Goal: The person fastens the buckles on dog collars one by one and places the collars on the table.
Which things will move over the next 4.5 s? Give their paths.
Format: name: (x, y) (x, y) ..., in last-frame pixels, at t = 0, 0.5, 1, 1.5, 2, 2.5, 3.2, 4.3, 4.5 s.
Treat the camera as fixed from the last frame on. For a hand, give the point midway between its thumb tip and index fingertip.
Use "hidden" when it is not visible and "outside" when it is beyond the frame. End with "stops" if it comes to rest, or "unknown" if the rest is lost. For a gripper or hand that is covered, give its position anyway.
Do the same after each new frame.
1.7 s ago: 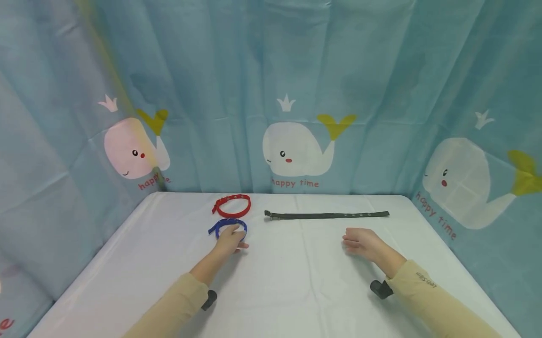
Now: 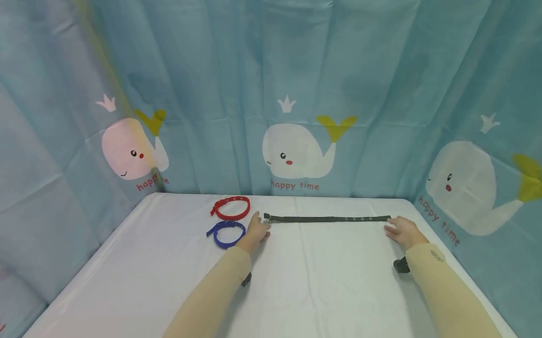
dark green dog collar: (327, 219) (327, 219) (329, 220) (330, 219) (330, 221) (328, 233) (319, 240) (300, 254) (298, 256)
left hand: (257, 219) (261, 217) (264, 223) (267, 224) (269, 216) (266, 215) (251, 217) (242, 221) (243, 222)
right hand: (392, 221) (393, 219) (384, 218) (381, 213) (376, 213) (376, 210) (372, 211) (338, 215) (333, 217)

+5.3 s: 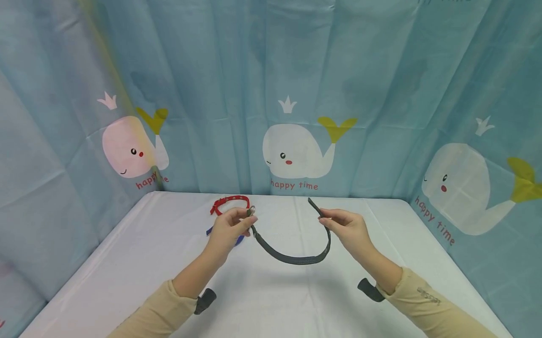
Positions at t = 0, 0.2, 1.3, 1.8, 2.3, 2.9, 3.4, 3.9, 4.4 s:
dark green dog collar: (293, 260) (293, 260) (295, 260) (295, 257) (294, 250) (292, 243) (288, 239) (284, 244) (285, 253)
left hand: (249, 219) (251, 219) (266, 224) (271, 228) (277, 233) (272, 223) (273, 222) (283, 230) (288, 245)
right hand: (315, 218) (312, 220) (297, 228) (294, 230) (291, 233) (294, 231) (294, 234) (291, 220) (275, 231)

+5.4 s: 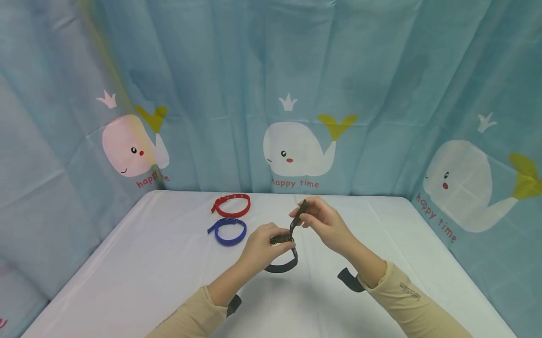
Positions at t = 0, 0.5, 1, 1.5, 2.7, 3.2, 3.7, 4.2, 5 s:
dark green dog collar: (284, 248) (283, 248) (282, 242) (280, 239) (277, 239) (275, 242) (275, 243) (274, 245) (275, 252)
left hand: (288, 242) (283, 240) (278, 232) (279, 234) (279, 233) (276, 229) (276, 227) (280, 229) (286, 240)
right hand: (293, 215) (299, 212) (306, 204) (294, 223) (288, 229) (289, 229) (287, 234) (288, 231) (279, 232)

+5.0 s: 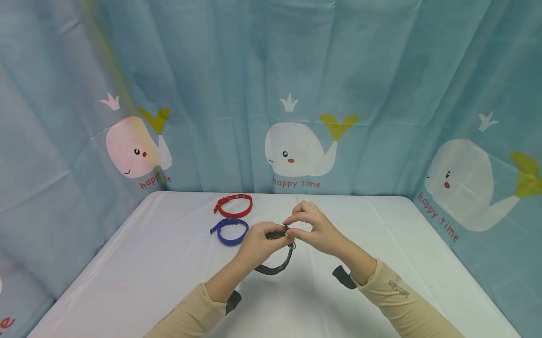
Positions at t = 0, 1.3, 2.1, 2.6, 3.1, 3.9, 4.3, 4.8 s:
dark green dog collar: (277, 251) (280, 243) (280, 238) (282, 236) (280, 240) stops
left hand: (288, 239) (279, 235) (278, 234) (279, 234) (280, 240) (272, 231) (274, 229) (276, 229)
right hand: (281, 231) (293, 215) (290, 215) (288, 218) (285, 223) (287, 219) (285, 223) (290, 227)

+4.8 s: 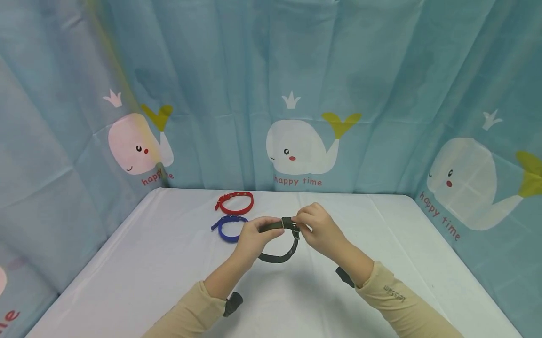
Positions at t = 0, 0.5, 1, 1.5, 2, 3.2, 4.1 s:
dark green dog collar: (278, 240) (277, 241) (277, 241) (277, 241) (274, 243) (241, 257) (225, 262)
left hand: (277, 227) (277, 228) (275, 228) (274, 228) (268, 227) (215, 247) (199, 253)
right hand: (291, 225) (289, 225) (286, 224) (285, 226) (282, 222) (253, 248) (238, 255)

